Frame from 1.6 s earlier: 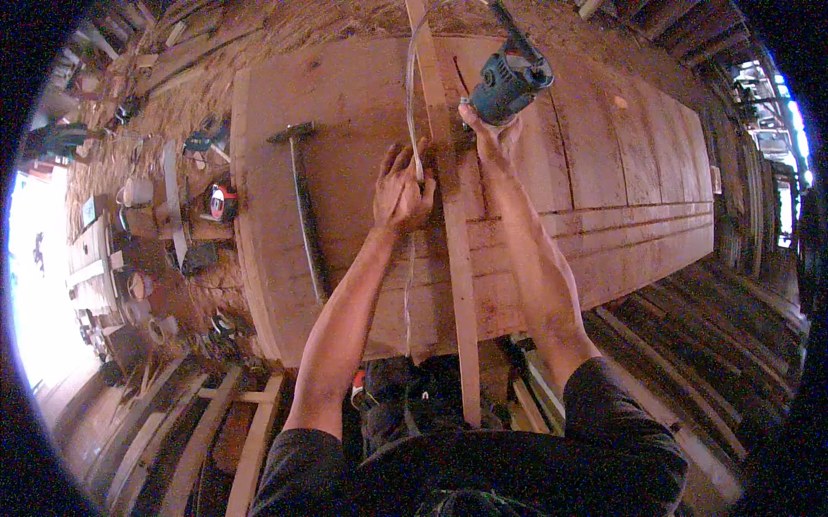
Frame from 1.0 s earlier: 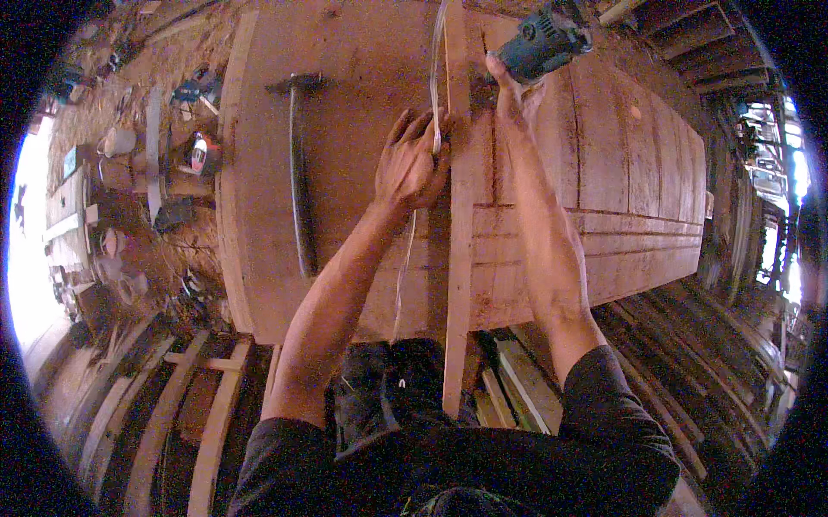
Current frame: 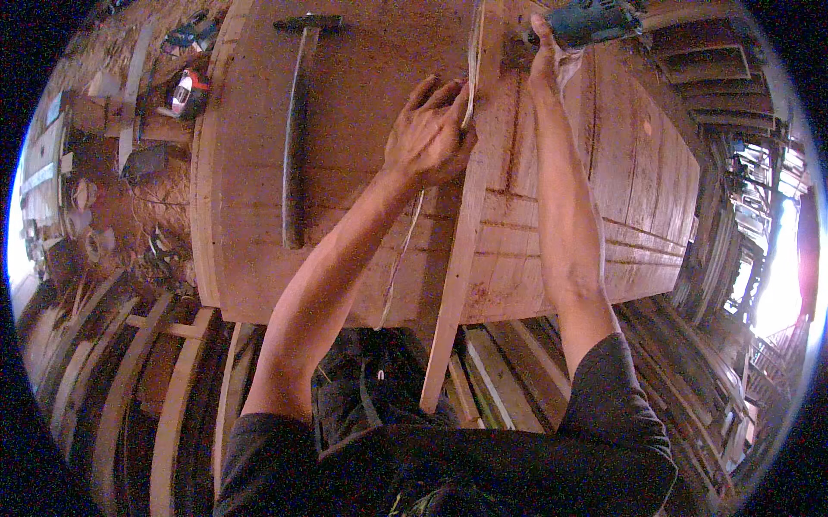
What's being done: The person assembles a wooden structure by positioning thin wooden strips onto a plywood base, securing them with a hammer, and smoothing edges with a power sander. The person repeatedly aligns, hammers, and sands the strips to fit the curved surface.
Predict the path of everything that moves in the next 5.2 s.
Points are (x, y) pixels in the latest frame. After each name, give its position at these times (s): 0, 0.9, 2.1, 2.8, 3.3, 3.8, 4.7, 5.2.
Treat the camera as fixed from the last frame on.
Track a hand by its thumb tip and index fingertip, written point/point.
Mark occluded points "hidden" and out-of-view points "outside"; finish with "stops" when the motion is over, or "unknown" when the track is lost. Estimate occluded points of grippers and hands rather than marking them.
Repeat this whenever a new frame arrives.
blue electric trim router: (582, 22) (568, 7) outside outside outside (644, 238) (591, 217) (607, 217)
white power cord: (471, 101) (469, 107) (472, 108) (468, 105) (456, 96) (467, 93) (478, 96) (497, 106)
left hand: (471, 129)/(468, 83) (470, 128)/(466, 85) (469, 139)/(465, 90) (467, 138)/(462, 85) (460, 125)/(465, 86) (453, 118)/(461, 77) (475, 120)/(486, 89) (486, 118)/(482, 71)
right hand: (529, 18)/(553, 17) outside outside outside outside (579, 199)/(622, 177) (538, 209)/(569, 177) (556, 204)/(581, 172)

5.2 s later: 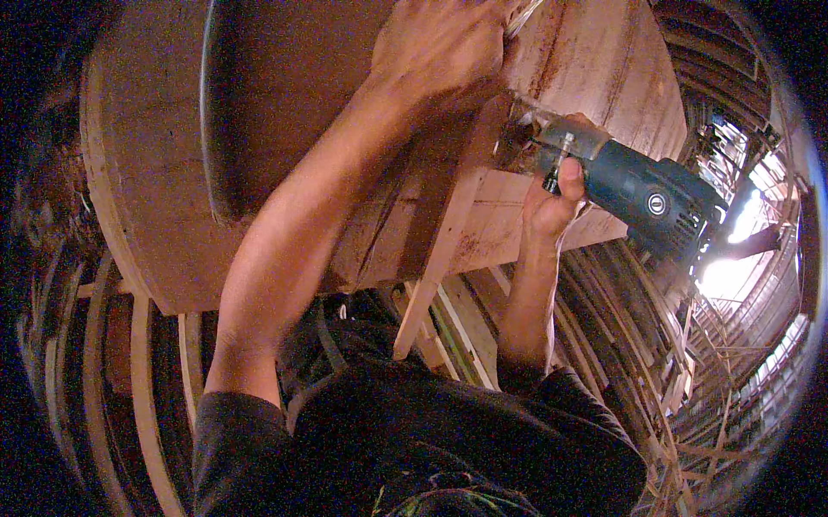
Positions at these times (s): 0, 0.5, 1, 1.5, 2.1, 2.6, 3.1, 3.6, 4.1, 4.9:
blue electric trim router: (621, 184) (624, 187) (624, 193) (624, 180) (653, 77) (665, 24) outside outside hidden (534, 330)
white power cord: (520, 18) (527, 17) (536, 14) (509, 35) (482, 58) (479, 60) (484, 60) (485, 61) (488, 44) hidden
left hand: (502, 29)/outside (508, 25)/outside (514, 22)/outside (488, 49)/(506, 4) (474, 83)/(491, 26) (472, 92)/(485, 37) (474, 91)/(488, 35) (472, 95)/(481, 35) (479, 84)/(496, 33) (352, 355)/(370, 351)
right hand: (569, 155)/(596, 119) (570, 159)/(599, 119) (573, 158)/(605, 120) (565, 140)/(594, 109) (571, 36)/(600, 23) outside outside outside unknown

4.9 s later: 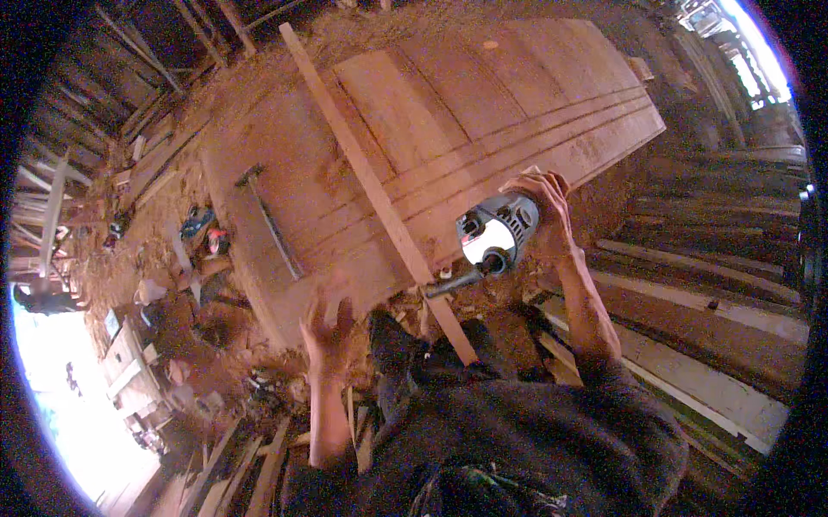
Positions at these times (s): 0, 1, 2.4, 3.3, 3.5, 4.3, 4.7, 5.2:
blue electric trim router: (502, 230) (531, 261) (566, 152) (543, 136) (539, 128) stops
long thin wooden strip: (366, 178) (366, 178) (366, 178) (366, 178) (366, 178) (395, 156) (379, 165) (372, 176)
left hand: (368, 297)/(359, 275) (521, 286)/(537, 231) (489, 345)/(487, 329) (387, 281)/(392, 283) (353, 288)/(362, 283) (405, 285)/(385, 291) (387, 273)/(380, 296) (377, 272)/(372, 298)
right hand: (523, 216)/(525, 180) (535, 239)/(537, 209) (592, 147)/(556, 127) (553, 117)/(530, 112) (536, 153)/(524, 137) (443, 279)/(445, 292) stops

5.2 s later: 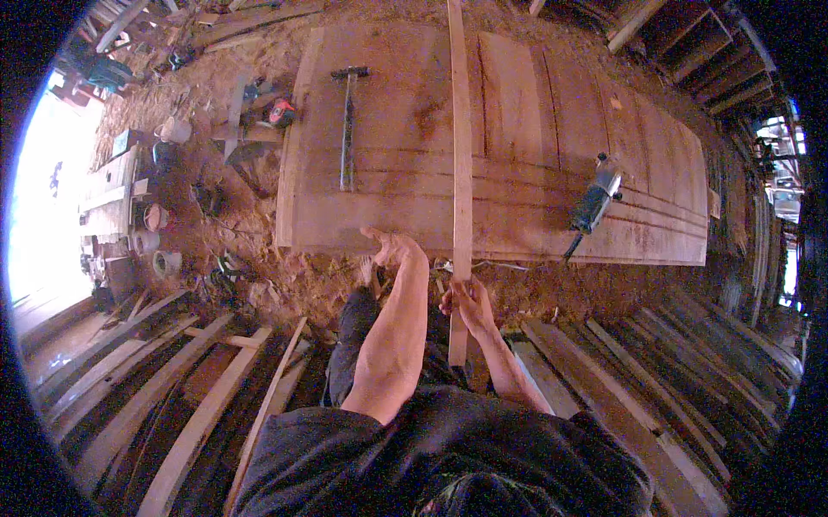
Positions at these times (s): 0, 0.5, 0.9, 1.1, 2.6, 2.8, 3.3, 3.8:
long thin wooden strip: (463, 155) (447, 135) (414, 90) (422, 78) (312, 40) (268, 50) (202, 107) (262, 151)
long-handled hammer: (348, 127) (348, 127) (348, 127) (348, 127) (348, 127) (348, 127) (368, 117) (400, 173)
left hand: (392, 231)/(373, 251) (409, 206)/(392, 194) (431, 150)/(421, 117) (430, 149)/(419, 115) (394, 173)/(406, 157) (339, 129)/(346, 117) (216, 160)/(222, 163) (250, 237)/(256, 246)
right hand: (457, 278)/(453, 286) (464, 242)/(484, 243) (429, 237)/(462, 231) (453, 241)/(480, 232) (401, 204)/(423, 183) (318, 157)/(354, 119) (363, 156)/(381, 127) (389, 203)/(404, 196)

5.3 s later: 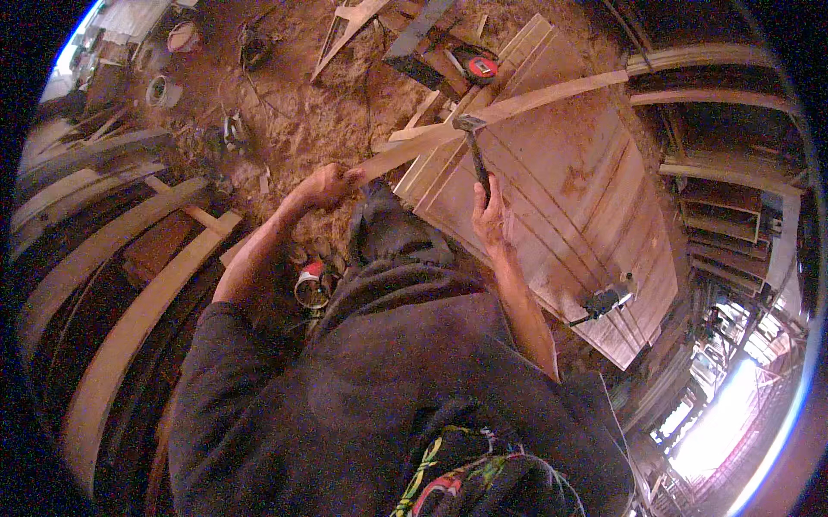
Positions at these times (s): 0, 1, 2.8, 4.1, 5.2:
long thin wooden strip: (440, 134) (459, 135) (452, 138) (444, 142) (443, 140)
long-handled hammer: (481, 171) (496, 172) (479, 191) (489, 182) (483, 175)
left hand: (361, 175)/(345, 190) (385, 165)/(374, 166) (366, 161)/(355, 169) (412, 139)/(405, 141) (414, 136)/(404, 134)
right hand: (475, 189)/(484, 178) (483, 191)/(493, 183) (478, 205)/(483, 183) (488, 205)/(499, 191) (480, 194)/(492, 183)

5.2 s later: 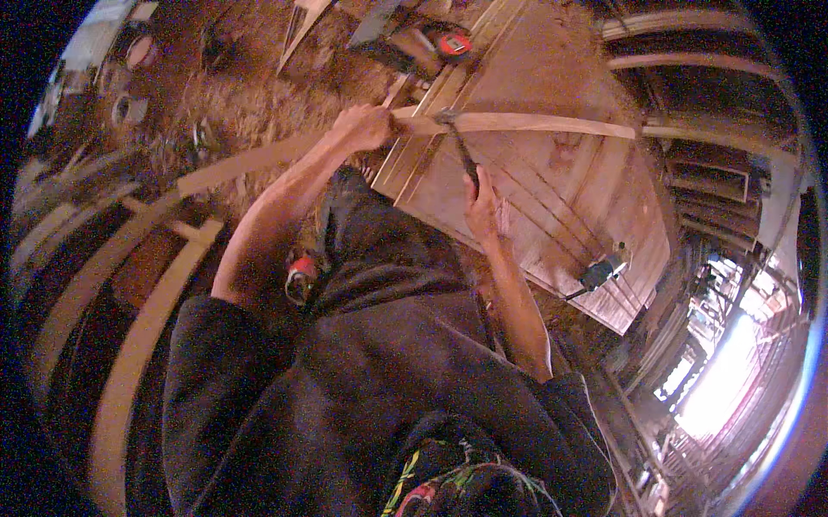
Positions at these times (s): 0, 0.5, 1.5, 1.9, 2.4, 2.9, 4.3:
long thin wooden strip: (420, 125) (389, 130) (371, 134) (370, 132) (420, 110) (481, 140) (452, 100)
long-handled hammer: (466, 160) (505, 180) (468, 154) (471, 146) (538, 212) (549, 260) (549, 260)
left hand: (390, 125)/(379, 123) (264, 173)/(247, 177) (279, 178)/(259, 185) (276, 175)/(261, 178) (259, 189)/(256, 194) (331, 199)/(326, 180) (313, 179)/(313, 186)
right hand: (465, 179)/(476, 166) (496, 195)/(497, 194) (463, 174)/(475, 163) (464, 167)/(477, 154) (521, 213)/(524, 216) (525, 213)/(543, 216) (458, 97)/(472, 97)

